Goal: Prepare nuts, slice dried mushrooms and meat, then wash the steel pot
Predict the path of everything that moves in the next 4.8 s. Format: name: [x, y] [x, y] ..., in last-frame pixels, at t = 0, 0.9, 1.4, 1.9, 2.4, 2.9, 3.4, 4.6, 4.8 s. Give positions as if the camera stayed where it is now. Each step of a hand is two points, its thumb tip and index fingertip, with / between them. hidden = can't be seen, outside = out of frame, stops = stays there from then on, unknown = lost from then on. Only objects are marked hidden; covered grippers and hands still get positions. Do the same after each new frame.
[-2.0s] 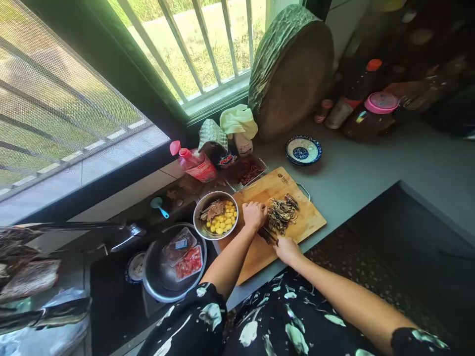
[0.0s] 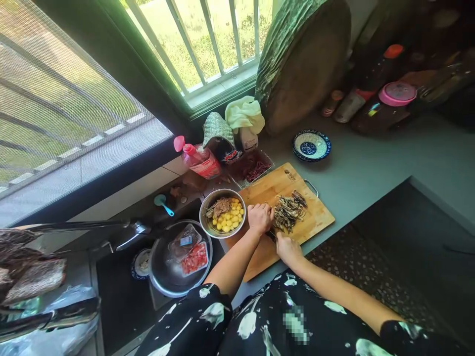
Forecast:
dark cleaver: [272, 234] [273, 231] [263, 223] [264, 224] [264, 223] [265, 220] [267, 218] [261, 213] [259, 213]
left hand: [272, 207]/[270, 211] [278, 204]/[276, 209] [269, 237]/[267, 227] [268, 235]/[266, 225] [272, 239]/[270, 230] [272, 240]/[270, 230] [268, 240]/[268, 232] stops
right hand: [279, 238]/[278, 238] [278, 236]/[279, 236] [275, 237]/[278, 236] [278, 238]/[278, 236] [277, 241]/[279, 238] [279, 240]/[281, 237] [279, 237]/[281, 235] [273, 231]/[276, 229] [272, 231]/[275, 229]

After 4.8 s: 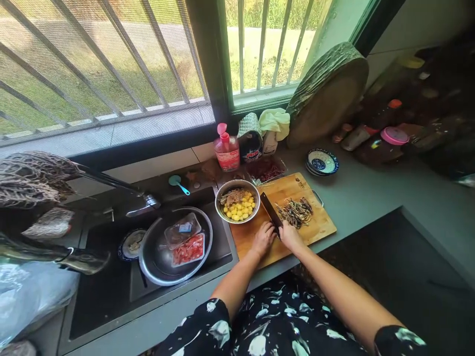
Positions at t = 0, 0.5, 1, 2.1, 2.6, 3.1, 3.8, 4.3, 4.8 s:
dark cleaver: [270, 210] [272, 223] [274, 226] [271, 214] [271, 212] [270, 210] [272, 211] [276, 220] [278, 224]
left hand: [275, 234]/[277, 230] [287, 201]/[281, 201] [283, 207]/[277, 208] [278, 236]/[278, 229] stops
right hand: [281, 228]/[283, 228] [280, 231]/[279, 228] [281, 231]/[278, 225] [282, 232]/[280, 229] [282, 231]/[281, 230] [280, 226]/[282, 224] [281, 226]/[285, 224] [287, 237]/[290, 235] [290, 241]/[293, 241]

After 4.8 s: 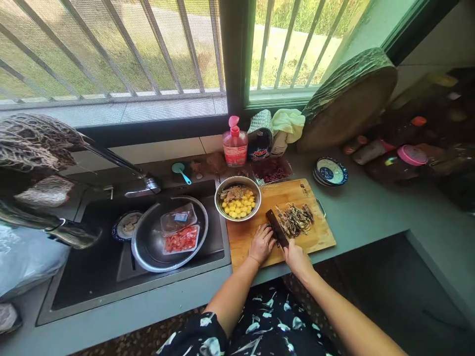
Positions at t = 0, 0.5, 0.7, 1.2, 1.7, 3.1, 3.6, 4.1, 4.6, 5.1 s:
dark cleaver: [277, 227] [272, 217] [274, 223] [278, 230] [276, 221] [272, 234] [296, 221] [286, 228] [285, 228] [282, 229]
brown dried mushroom piece: hidden hidden hidden hidden hidden hidden [242, 192] [240, 193] [244, 190] [237, 201]
left hand: [274, 240]/[276, 233] [272, 237]/[274, 230] [273, 237]/[275, 230] [278, 238]/[278, 234] [277, 235]/[276, 227] [256, 222]/[256, 219] [237, 193]/[236, 190] [241, 191]/[237, 193] [243, 192]/[242, 187] [238, 195]/[234, 192]
right hand: [287, 247]/[289, 247] [282, 236]/[284, 234] [285, 241]/[289, 239] [287, 244]/[290, 242] [286, 240]/[289, 237] [284, 249]/[286, 245] [299, 240]/[302, 239] [294, 244]/[296, 243] [292, 247]/[294, 245] [289, 246]/[291, 245]

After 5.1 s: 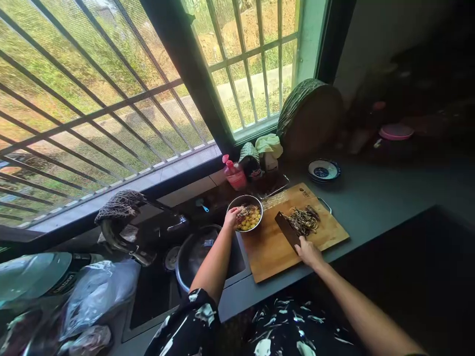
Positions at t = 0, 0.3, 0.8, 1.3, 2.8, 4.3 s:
dark cleaver: [287, 230] [290, 228] [290, 227] [283, 223] [274, 217] [279, 228]
brown dried mushroom piece: [242, 215] [258, 208] [284, 238] [284, 239] [281, 240] [283, 244]
left hand: [242, 209]/[239, 208] [258, 211]/[256, 207] [280, 234]/[280, 228] [284, 243]/[286, 240] [281, 247]/[286, 242] [282, 247]/[286, 243]
right hand: [296, 245]/[299, 243] [299, 239]/[302, 238] [301, 243]/[304, 242] [293, 237]/[296, 237] [284, 232]/[287, 231] [289, 245]/[292, 243]

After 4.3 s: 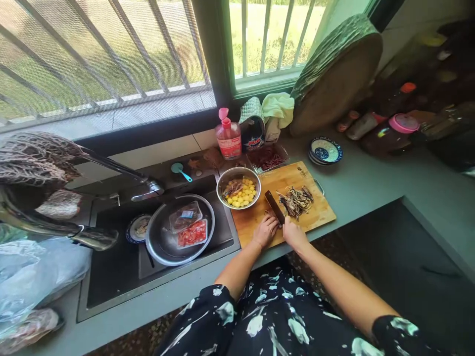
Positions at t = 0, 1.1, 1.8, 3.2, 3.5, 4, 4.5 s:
dark cleaver: [275, 208] [276, 217] [282, 205] [288, 203] [271, 225] [286, 208] [279, 213]
left hand: [277, 227]/[280, 223] [272, 224]/[275, 222] [266, 217]/[267, 212] [273, 219]/[273, 214] [242, 193]/[243, 191] [236, 185]/[234, 186] [233, 185]/[231, 183]
right hand: [284, 225]/[287, 223] [287, 235]/[287, 234] [290, 223]/[293, 221] [295, 221]/[297, 219] [283, 241]/[284, 239] [295, 224]/[296, 223] [289, 228]/[290, 226]

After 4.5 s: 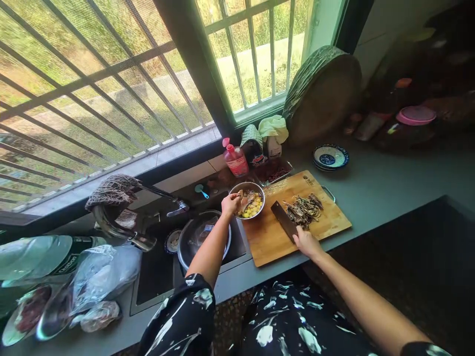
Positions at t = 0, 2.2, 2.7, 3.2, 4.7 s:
dark cleaver: [284, 221] [289, 217] [285, 216] [294, 213] [280, 212]
pale brown dried mushroom piece: [242, 199] [235, 194] [237, 199] [255, 193] [283, 230]
left hand: [240, 198]/[239, 196] [240, 195]/[238, 192] [240, 197]/[237, 196] [261, 196]/[259, 193] [279, 224]/[280, 220]
right hand: [295, 236]/[297, 233] [297, 231]/[300, 231] [295, 228]/[296, 227] [303, 226]/[305, 225] [292, 226]/[294, 226]

